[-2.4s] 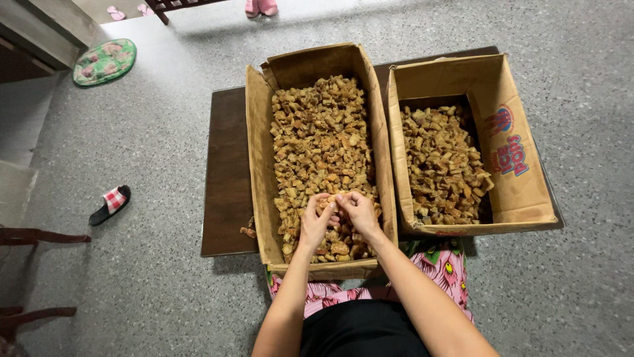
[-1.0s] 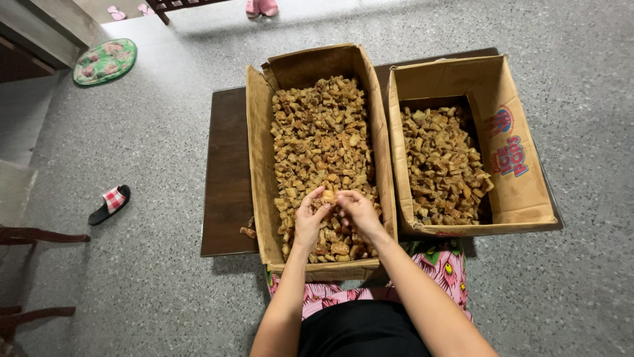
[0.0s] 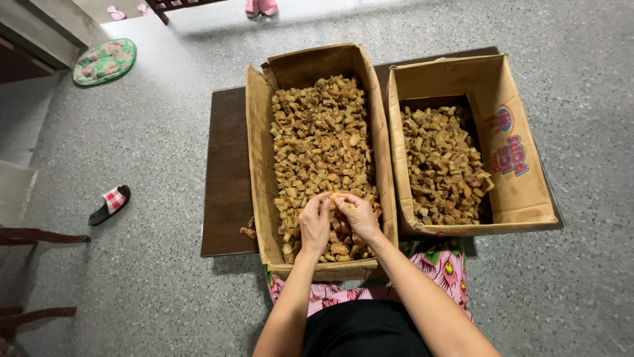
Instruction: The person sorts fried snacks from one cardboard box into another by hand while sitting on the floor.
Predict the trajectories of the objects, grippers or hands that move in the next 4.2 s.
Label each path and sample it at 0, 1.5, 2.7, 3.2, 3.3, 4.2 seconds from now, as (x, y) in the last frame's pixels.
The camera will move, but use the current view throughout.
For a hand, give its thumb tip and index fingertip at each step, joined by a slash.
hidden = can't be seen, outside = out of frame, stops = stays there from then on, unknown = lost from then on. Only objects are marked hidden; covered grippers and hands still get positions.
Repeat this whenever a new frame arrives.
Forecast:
handful of fried snack pieces: (335, 199) (349, 205) (337, 199) (329, 202) stops
right hand: (338, 201)/(333, 194) (349, 195)/(339, 193) (353, 189)/(343, 191) (334, 203)/(328, 209) (334, 204)/(328, 210) (337, 198)/(328, 197)

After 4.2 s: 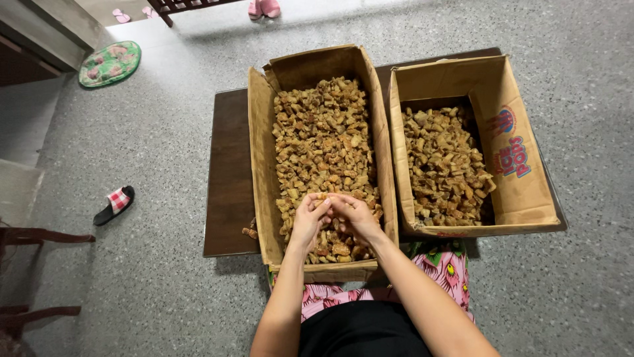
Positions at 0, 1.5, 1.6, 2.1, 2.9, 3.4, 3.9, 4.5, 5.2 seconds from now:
handful of fried snack pieces: (332, 202) (346, 210) (349, 210) (355, 203) hidden hidden hidden hidden hidden
left hand: (327, 199)/(325, 196) (337, 199)/(341, 195) (322, 195)/(328, 194) (344, 205)/(339, 185) (318, 206)/(311, 194) (357, 208)/(355, 181) (348, 230)/(344, 205) (316, 196)/(321, 193) (315, 188)/(329, 188)
right hand: (338, 200)/(329, 199) (347, 195)/(338, 198) (354, 192)/(346, 195) (367, 192)/(347, 185) (489, 101)/(473, 116) (360, 172)/(366, 164) (368, 186)/(367, 183) (366, 183)/(347, 181) (373, 184)/(341, 182)

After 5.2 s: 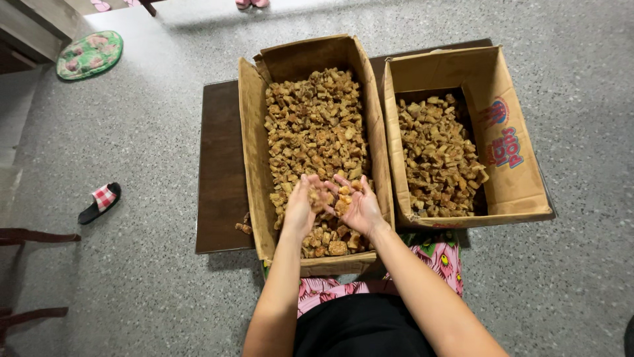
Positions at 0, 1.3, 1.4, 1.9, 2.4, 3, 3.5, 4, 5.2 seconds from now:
handful of fried snack pieces: (344, 199) (348, 193) (349, 192) (344, 195) (361, 194) (357, 193) (351, 194) (350, 195) (346, 193)
left hand: (307, 180)/(321, 180) (343, 209)/(340, 192) (339, 199)/(336, 193) (325, 187)/(325, 181) (343, 215)/(333, 193) (322, 203)/(327, 206) (330, 197)/(337, 179) (337, 195)/(336, 182) (255, 180)/(255, 174)
right hand: (365, 174)/(333, 174) (360, 177)/(338, 174) (361, 176)/(339, 173) (357, 177)/(334, 176) (374, 176)/(361, 173) (371, 175)/(357, 170) (362, 174)/(341, 172) stops

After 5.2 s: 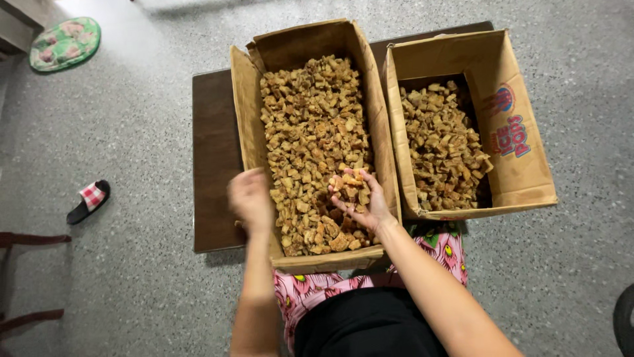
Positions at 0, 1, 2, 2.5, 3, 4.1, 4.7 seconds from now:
left hand: (257, 180)/(257, 173) (334, 191)/(334, 186) (344, 185)/(346, 168) (339, 185)/(339, 178) (307, 178)/(306, 170) (342, 245)/(337, 229) (327, 199)/(320, 169)
right hand: (363, 170)/(346, 169) (347, 180)/(337, 183) (371, 170)/(345, 169) (372, 170)/(348, 167) (369, 170)/(352, 167) (353, 173)/(351, 168) (362, 175)/(342, 169)

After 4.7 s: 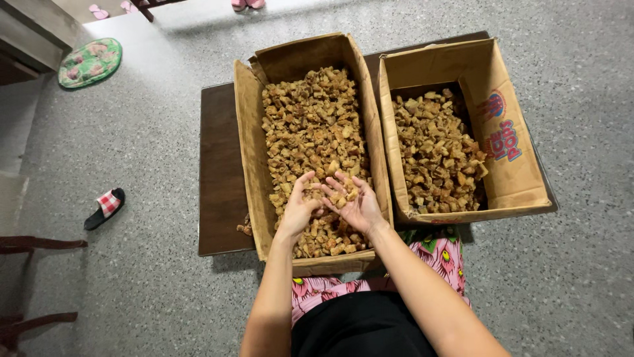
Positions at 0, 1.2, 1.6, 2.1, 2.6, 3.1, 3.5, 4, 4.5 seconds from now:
left hand: (320, 201)/(314, 173) (317, 177)/(326, 174) (321, 193)/(319, 174) (327, 199)/(331, 181) (323, 189)/(327, 195) (328, 187)/(334, 186) (326, 190)/(326, 185) (318, 189)/(322, 183) (339, 189)/(334, 182)
right hand: (355, 179)/(336, 173) (353, 178)/(329, 173) (354, 181)/(335, 175) (351, 184)/(332, 175) (340, 188)/(334, 183) (342, 186)/(340, 186) (334, 190)/(329, 191) (351, 181)/(337, 180) (352, 178)/(333, 180)

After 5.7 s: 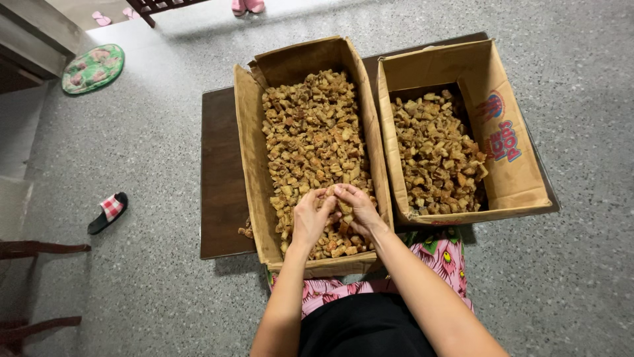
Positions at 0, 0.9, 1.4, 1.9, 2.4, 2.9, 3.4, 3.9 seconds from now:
left hand: (329, 197)/(323, 192) (347, 202)/(339, 187) (333, 192)/(339, 199) (317, 184)/(336, 180) (321, 184)/(328, 193) (334, 190)/(332, 183) (320, 180)/(323, 179) (336, 188)/(333, 181)
right hand: (338, 188)/(332, 188) (360, 180)/(338, 173) (362, 175)/(336, 179) (369, 171)/(337, 175) (339, 191)/(329, 192) (339, 190)/(331, 193) (344, 191)/(335, 191) (348, 186)/(334, 187)

